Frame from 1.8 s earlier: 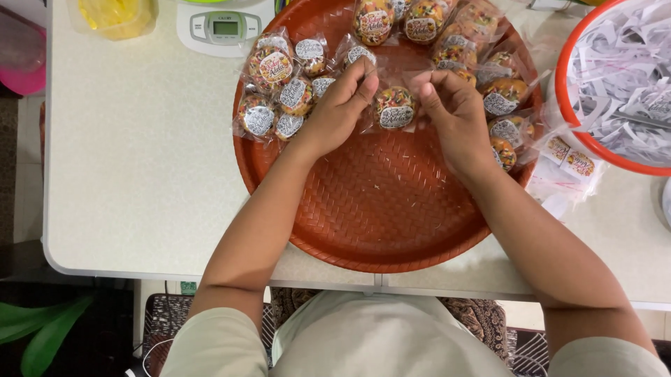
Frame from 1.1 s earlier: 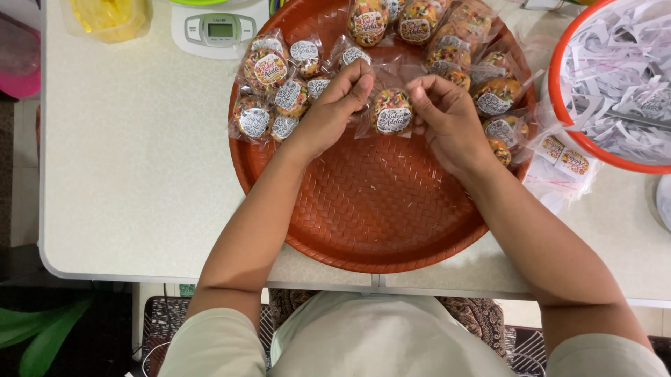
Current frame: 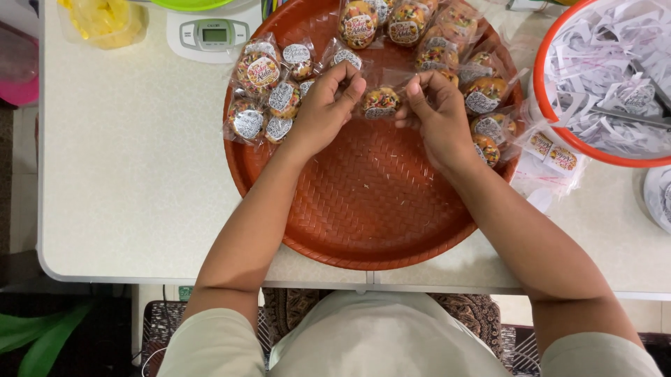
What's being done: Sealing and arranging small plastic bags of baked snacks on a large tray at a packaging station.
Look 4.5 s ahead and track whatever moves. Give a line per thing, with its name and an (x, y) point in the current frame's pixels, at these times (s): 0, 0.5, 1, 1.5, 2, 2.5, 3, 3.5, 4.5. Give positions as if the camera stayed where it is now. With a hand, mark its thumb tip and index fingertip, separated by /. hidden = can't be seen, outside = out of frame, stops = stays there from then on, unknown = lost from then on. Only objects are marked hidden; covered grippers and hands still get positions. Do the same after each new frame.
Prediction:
bagged sprinkle cookie with label: (381, 101) (378, 101) (381, 100) (382, 103) (384, 108) (386, 108) (309, 37) (314, 34) (314, 34)
bagged sprinkle cookie with label: (445, 76) (445, 76) (445, 76) (445, 76) (445, 76) (445, 76) (445, 76) (414, 104) (376, 117)
left hand: (365, 78)/(355, 94) (364, 77)/(353, 94) (366, 79)/(353, 96) (363, 78)/(354, 102) (367, 101)/(350, 122) (374, 119)/(387, 99) (318, 69)/(297, 24) (383, 104)/(379, 77) (384, 112)/(374, 113)
right hand: (410, 82)/(409, 92) (407, 87)/(404, 97) (411, 83)/(409, 96) (407, 86)/(404, 103) (404, 100)/(404, 117) (409, 103)/(420, 119) (414, 90)/(414, 83) (404, 99)/(403, 89) (389, 107)/(394, 88)

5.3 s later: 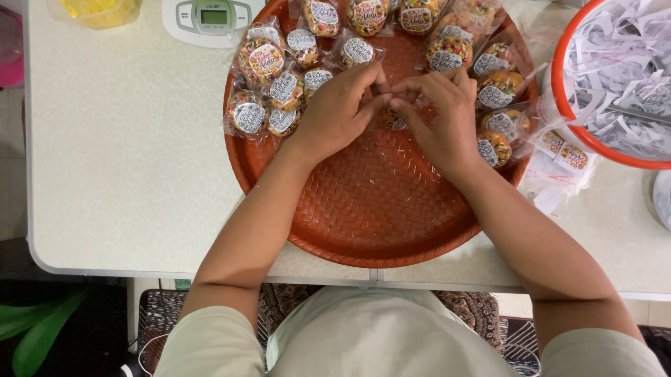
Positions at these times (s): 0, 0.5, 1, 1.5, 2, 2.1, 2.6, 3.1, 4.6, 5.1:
bagged sprinkle cookie with label: (393, 114) (390, 119) (392, 119) (383, 103) (387, 108) (387, 107) (388, 109) (388, 112) (385, 95) (385, 96)
left hand: (393, 101)/(381, 101) (372, 104)/(380, 101) (366, 103)/(391, 84) (364, 97)/(381, 68) (371, 101)/(395, 85) (368, 100)/(387, 89) (381, 96)/(383, 86) (387, 97)/(379, 93) (376, 88)/(367, 97) (377, 88)/(368, 96)
right hand: (387, 102)/(396, 95) (390, 106)/(400, 108) (403, 101)/(408, 112) (417, 83)/(421, 87) (408, 85)/(397, 73) (405, 86)/(398, 76) (394, 96)/(395, 83) (389, 103)/(394, 96) unknown

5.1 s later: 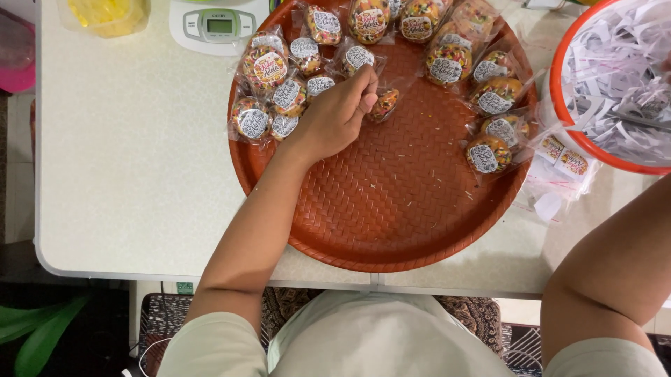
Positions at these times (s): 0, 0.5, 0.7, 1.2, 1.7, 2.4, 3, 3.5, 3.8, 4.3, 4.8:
bagged sprinkle cookie with label: (384, 103) (379, 103) (380, 103) (389, 111) (396, 108) (391, 103) (393, 107) (392, 110) (393, 112) stops
left hand: (377, 95)/(368, 102) (374, 92)/(365, 101) (372, 88)/(365, 99) (378, 87)/(371, 98) (384, 88)/(381, 86) (375, 83)/(366, 94) (378, 89)/(379, 101) (373, 94)/(375, 107) (375, 98)/(374, 112) (377, 97)/(374, 119) (377, 105)/(367, 99)

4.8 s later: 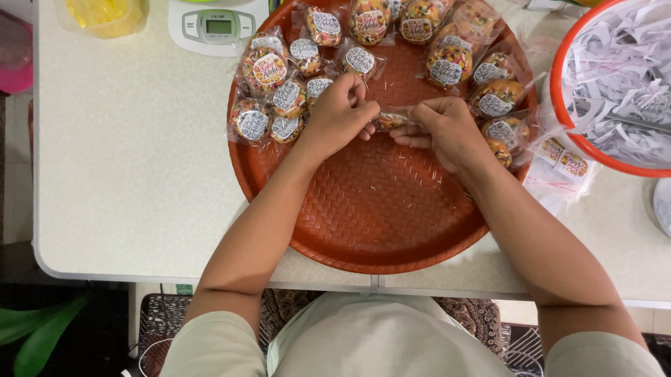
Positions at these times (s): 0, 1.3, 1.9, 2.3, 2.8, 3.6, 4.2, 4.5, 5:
bagged sprinkle cookie with label: (390, 119) (391, 106) (399, 107) (397, 114) (388, 115) (329, 63) (323, 61) stops
bagged sprinkle cookie with label: (449, 65) (449, 65) (449, 65) (449, 65) (449, 65) (449, 65) (432, 70) (393, 113) (390, 130)
left hand: (376, 109)/(365, 102) (391, 96)/(392, 94) (381, 88)/(359, 118) (410, 146)/(402, 71) (389, 141)/(395, 82) (327, 78)/(333, 56) (383, 107)/(380, 90) (382, 113)/(375, 85) (395, 121)/(381, 93)
right hand: (409, 111)/(400, 121) (424, 101)/(415, 84) (417, 93)/(408, 93) (411, 97)/(412, 94) (407, 98)/(430, 84) (431, 89)/(444, 46) (434, 90)/(435, 53) (408, 106)/(394, 97) (406, 117)/(404, 93)

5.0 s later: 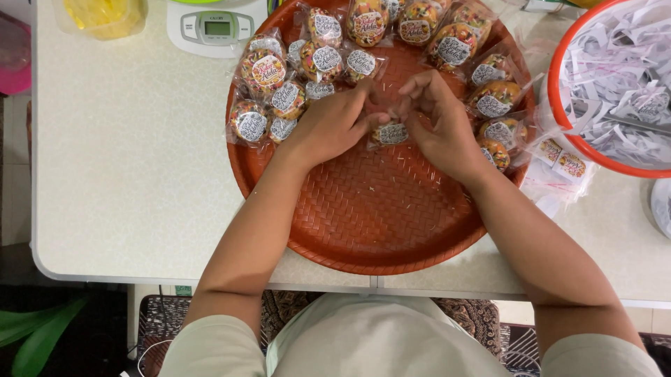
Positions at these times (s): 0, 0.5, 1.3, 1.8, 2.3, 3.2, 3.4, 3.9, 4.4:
left hand: (395, 121)/(381, 92) (387, 118)/(391, 105) (388, 109)/(393, 107) (392, 106)/(386, 102) (391, 116)/(382, 83) (392, 114)/(398, 113) (384, 110)/(400, 102) (390, 112)/(402, 100) (384, 114)/(402, 98)
right hand: (406, 117)/(404, 93) (405, 118)/(407, 89) (410, 92)/(408, 93) (417, 89)/(414, 95) (418, 91)/(415, 97) (418, 92)/(416, 96) (421, 86)/(424, 92) (403, 106)/(403, 106) (391, 115)/(396, 102)

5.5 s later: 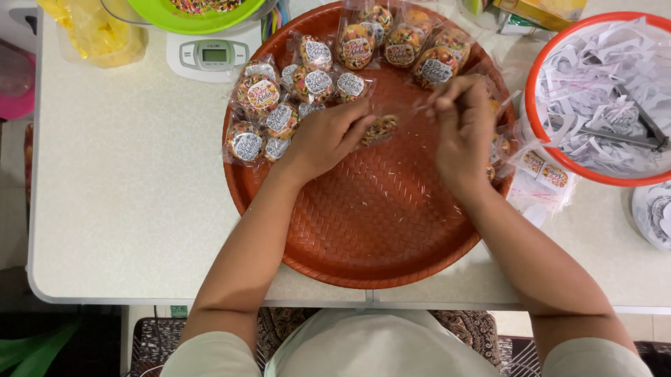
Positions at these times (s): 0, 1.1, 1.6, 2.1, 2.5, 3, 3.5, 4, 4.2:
left hand: (372, 119)/(371, 126) (367, 116)/(358, 128) (366, 114)/(361, 128) (372, 115)/(371, 128) (364, 112)/(366, 124) (359, 103)/(360, 119) (365, 100)/(363, 114) (362, 109)/(359, 121) (362, 116)/(358, 124)
right hand: (444, 95)/(443, 103) (632, 84)/(653, 68) unknown

